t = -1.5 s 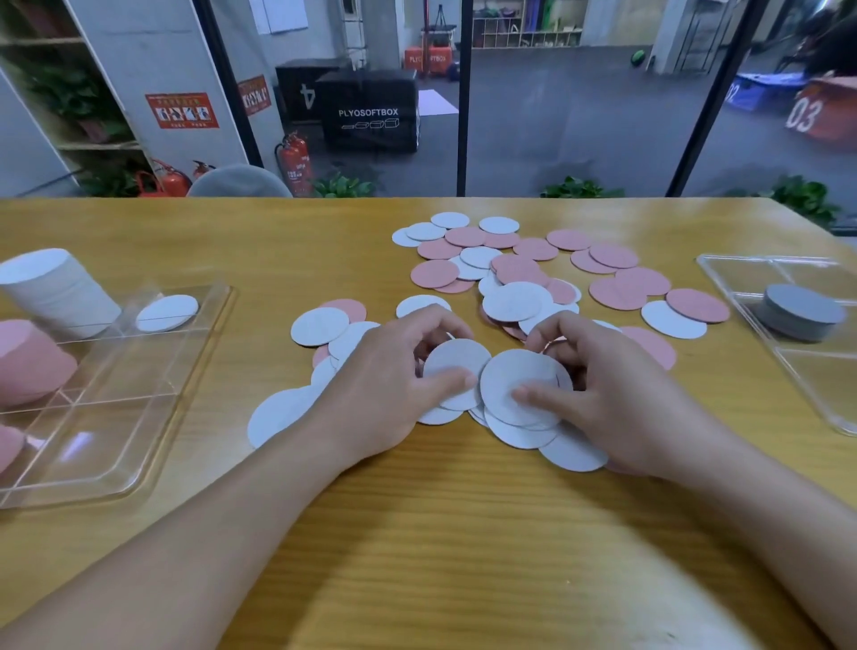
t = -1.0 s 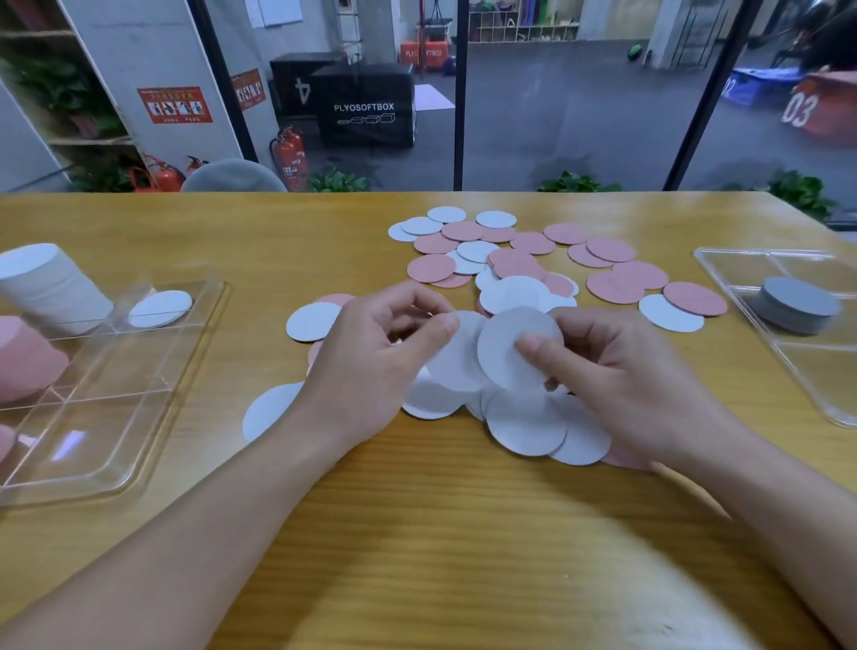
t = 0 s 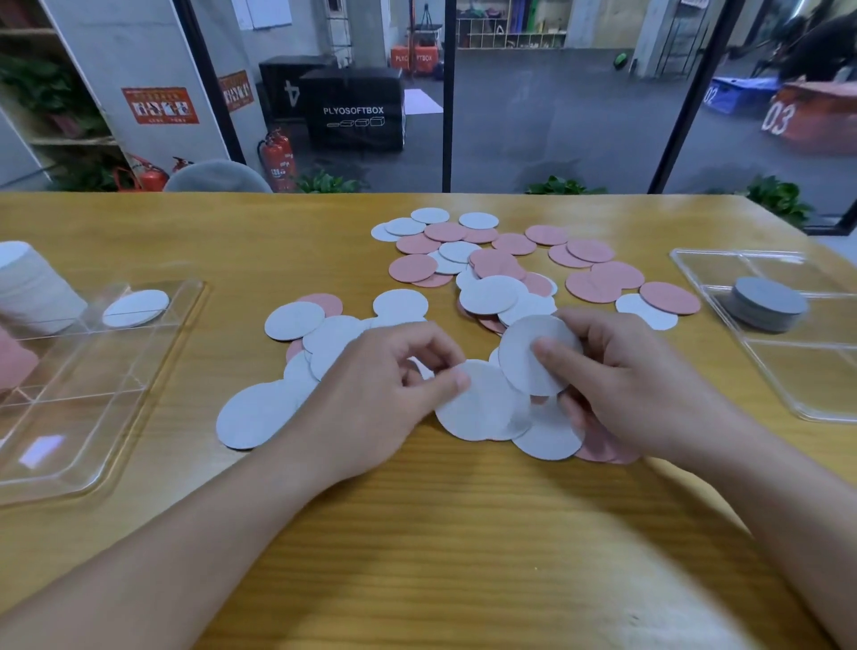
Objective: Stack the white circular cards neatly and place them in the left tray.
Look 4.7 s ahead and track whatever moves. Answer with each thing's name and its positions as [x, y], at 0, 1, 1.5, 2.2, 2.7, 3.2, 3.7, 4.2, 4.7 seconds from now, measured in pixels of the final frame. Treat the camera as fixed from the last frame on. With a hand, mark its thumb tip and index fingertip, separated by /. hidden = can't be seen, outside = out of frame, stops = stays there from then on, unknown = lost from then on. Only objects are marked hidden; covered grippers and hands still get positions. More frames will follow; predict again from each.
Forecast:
stack of white circular cards: [540, 355] [530, 363] [547, 350] [533, 367] [511, 379] [510, 386] [530, 356] [518, 366] [528, 364]
white circular card: [510, 413] [510, 413] [500, 407] [465, 368] hidden hidden hidden hidden hidden
white circular card: hidden hidden hidden hidden hidden [425, 389] [446, 373] [469, 382] hidden
left hand: [458, 374]/[453, 376] [447, 362]/[468, 351] [493, 410]/[473, 374] [435, 361]/[427, 328] [442, 377]/[459, 337] [440, 406]/[435, 364] [426, 331]/[426, 355] [439, 374]/[449, 320] [444, 377]/[435, 341]
right hand: [548, 344]/[553, 376] [539, 350]/[544, 377] [558, 339]/[550, 360] [538, 353]/[530, 378] [517, 365]/[528, 390] [514, 371]/[524, 394] [535, 340]/[523, 363] [522, 350]/[514, 372] [528, 349]/[521, 368]

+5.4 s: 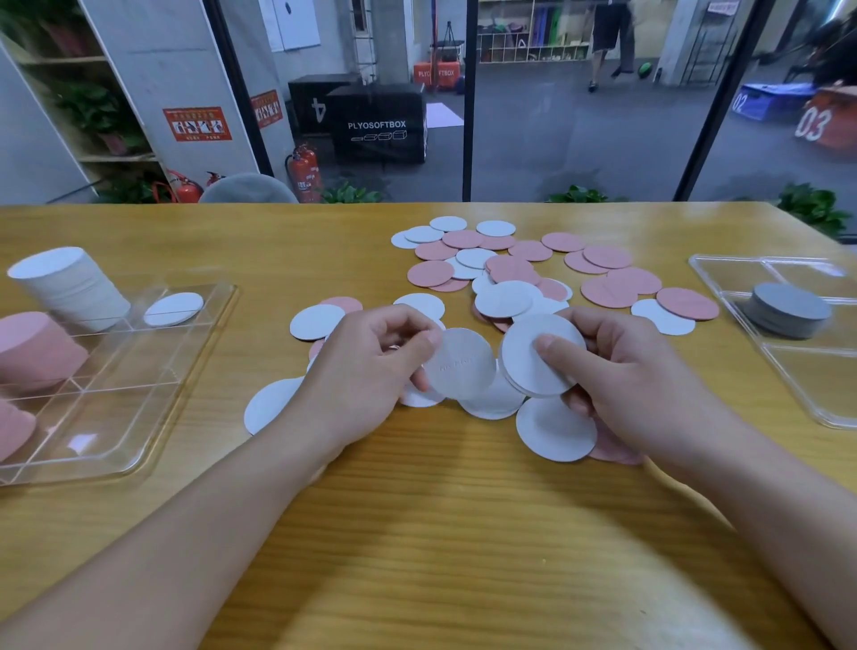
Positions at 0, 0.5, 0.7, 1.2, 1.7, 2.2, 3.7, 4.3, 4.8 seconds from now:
stack of white circular cards: [542, 354] [537, 358] [521, 375] [545, 352] [543, 354] [519, 384] [521, 375] [558, 339] [556, 340]
white circular card: hidden hidden hidden [486, 385] [468, 374] hidden hidden hidden hidden
left hand: [431, 333]/[436, 349] [445, 361]/[447, 330] [459, 368]/[472, 330] [499, 386]/[488, 356] [450, 352]/[445, 349] [456, 365]/[489, 359] [461, 355]/[490, 357] [511, 432]/[542, 426] [582, 451]/[550, 396]
right hand: [548, 336]/[533, 351] [540, 340]/[526, 354] [527, 356]/[518, 375] [550, 332]/[540, 346] [545, 334]/[532, 344] [527, 365]/[517, 378] [533, 356]/[520, 369] [568, 324]/[559, 346] [565, 325]/[554, 342]

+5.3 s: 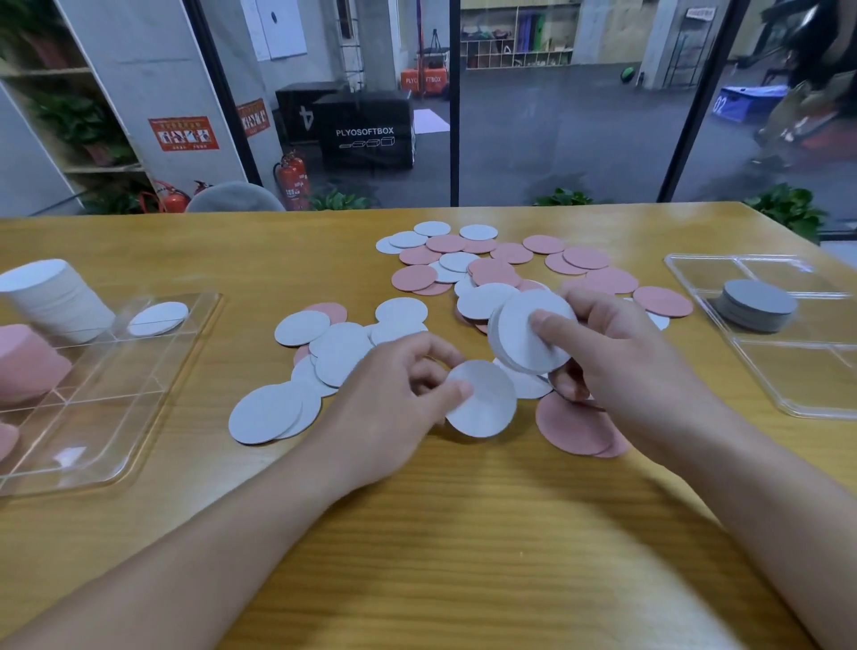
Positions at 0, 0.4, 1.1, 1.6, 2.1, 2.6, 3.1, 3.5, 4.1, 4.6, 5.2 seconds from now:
stack of white circular cards: [533, 331] [490, 371] [481, 386] [487, 383] [488, 383] [486, 382] [483, 392] [482, 394] [484, 391] [495, 372] [470, 398]
white circular card: hidden hidden [372, 365] [410, 365] [404, 358] [434, 404] hidden hidden hidden hidden hidden
white circular card: hidden hidden hidden hidden hidden hidden [388, 339] [394, 342] [395, 358] [425, 379] hidden
left hand: [462, 382]/[459, 373] [431, 355]/[461, 356] [385, 368]/[388, 336] [417, 379]/[411, 338] [414, 382]/[403, 339] [419, 363]/[423, 366] [382, 349]/[384, 334] [400, 362]/[387, 370] [387, 345]/[382, 340] [406, 368]/[407, 335] [451, 414]/[439, 402]
right hand: [541, 316]/[530, 339] [505, 349]/[490, 363] [489, 367]/[484, 382] [495, 365]/[493, 380] [496, 367]/[499, 385] [494, 364]/[491, 375] [488, 370]/[471, 382] [486, 374]/[474, 388] [490, 369]/[476, 385] [504, 353]/[488, 369] [471, 396]/[478, 391]

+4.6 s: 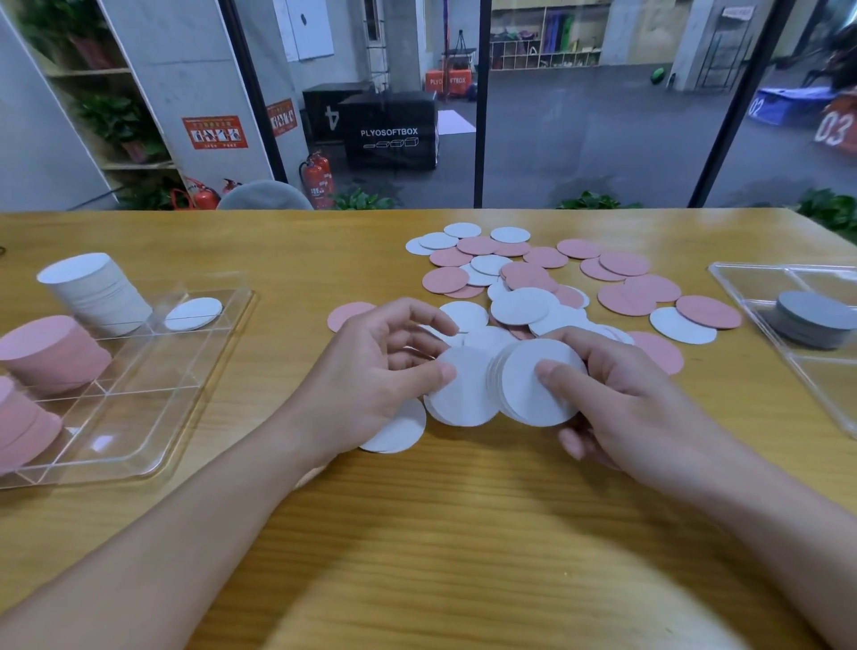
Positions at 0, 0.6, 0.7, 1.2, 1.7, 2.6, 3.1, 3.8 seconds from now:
stack of white circular cards: [538, 382] [511, 408] [506, 411] [505, 413] [490, 498] stops
small stack of white circular cards: hidden hidden hidden hidden [385, 422] [505, 388] [519, 400] [502, 399]
white circular card: hidden hidden hidden hidden hidden [394, 427] [394, 421] [468, 380]
left hand: [444, 374]/[445, 340] [491, 424]/[478, 411] [488, 429]/[471, 420] [457, 404]/[467, 396] [383, 435]/[380, 409] [453, 363]/[458, 363] [394, 449]/[367, 397] [449, 376]/[450, 372]
right hand: [548, 363]/[531, 379] [514, 407]/[520, 402] [508, 417]/[517, 407] [522, 384]/[517, 420] [490, 473]/[499, 457] [502, 386]/[510, 403] [514, 394]/[512, 398] [502, 397]/[506, 381]

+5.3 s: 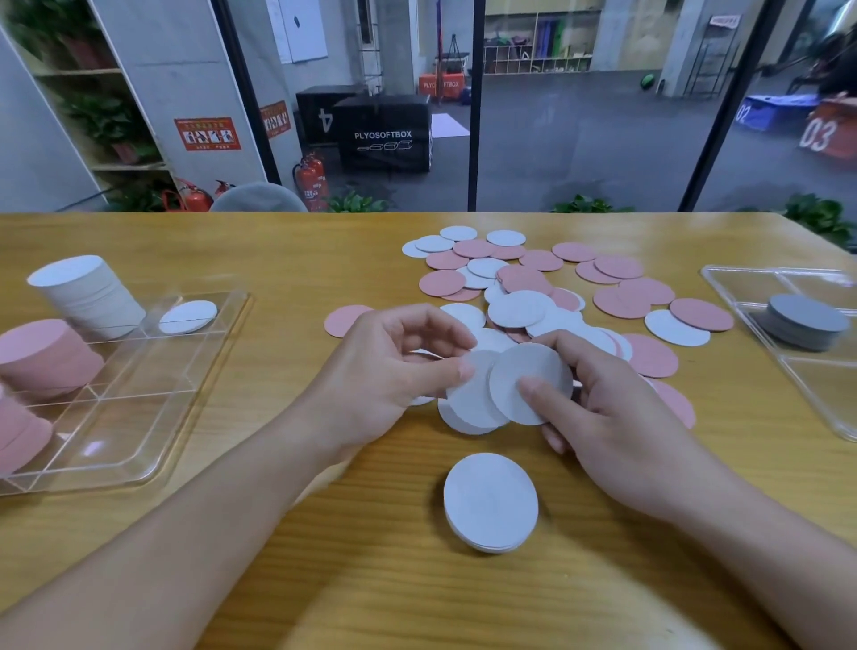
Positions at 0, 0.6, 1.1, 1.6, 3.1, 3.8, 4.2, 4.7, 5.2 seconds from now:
small stack of white circular cards: [530, 383] [531, 396] [532, 394] [536, 384] [533, 387] [523, 388] [521, 401] [527, 391] [534, 383]
white circular card: hidden [420, 353] [428, 354] [467, 377] hidden hidden hidden hidden hidden
white circular card: hidden [458, 372] [458, 372] hidden [460, 351] hidden hidden hidden hidden
white circular card: hidden [416, 391] [416, 391] [416, 391] [416, 391] [416, 384] [415, 380] [437, 363] [465, 378]
left hand: [462, 372]/[462, 352] [433, 348]/[419, 331] [435, 346]/[431, 334] [452, 383]/[449, 343] [435, 329]/[438, 355] [470, 386]/[490, 352] [425, 393]/[424, 367] [426, 339]/[427, 341] [447, 371]/[443, 346]
right hand: [533, 379]/[525, 375] [527, 390]/[527, 400] [532, 386]/[529, 395] [538, 375]/[534, 387] [532, 379]/[533, 397] [529, 381]/[520, 381] [518, 396]/[530, 414] [528, 383]/[528, 399] [539, 372]/[535, 384]

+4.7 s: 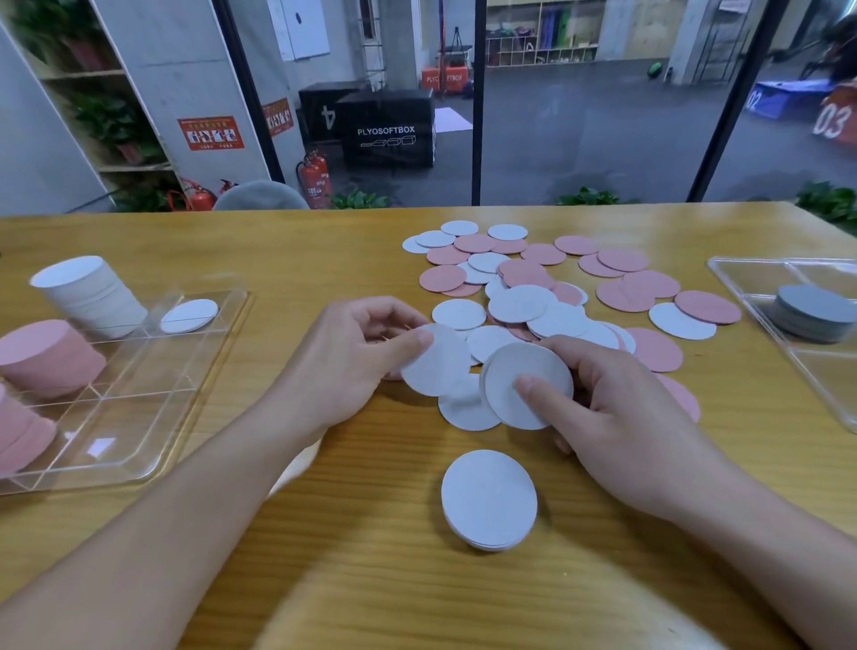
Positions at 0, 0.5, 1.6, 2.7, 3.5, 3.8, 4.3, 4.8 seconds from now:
small stack of white circular cards: [526, 386] [534, 378] [533, 382] [517, 385] [504, 412] [490, 481] [487, 489] [487, 489]
white circular card: [435, 359] [463, 374] hidden hidden hidden hidden hidden hidden
white circular card: [491, 340] [491, 340] [491, 340] [491, 340] [491, 340] [491, 340] [491, 340] [491, 362]
left hand: [425, 335]/[425, 337] [445, 367]/[441, 341] [463, 403]/[452, 370] [474, 374]/[483, 362] [473, 393]/[477, 393] [459, 460]/[470, 475] [486, 328]/[483, 333] [493, 350]/[487, 334]
right hand: [527, 378]/[526, 394] [538, 367]/[535, 379] [536, 372]/[539, 390] [519, 389]/[522, 388] [531, 394]/[525, 392] [506, 455]/[510, 457] [526, 380]/[533, 393] [529, 378]/[533, 373]

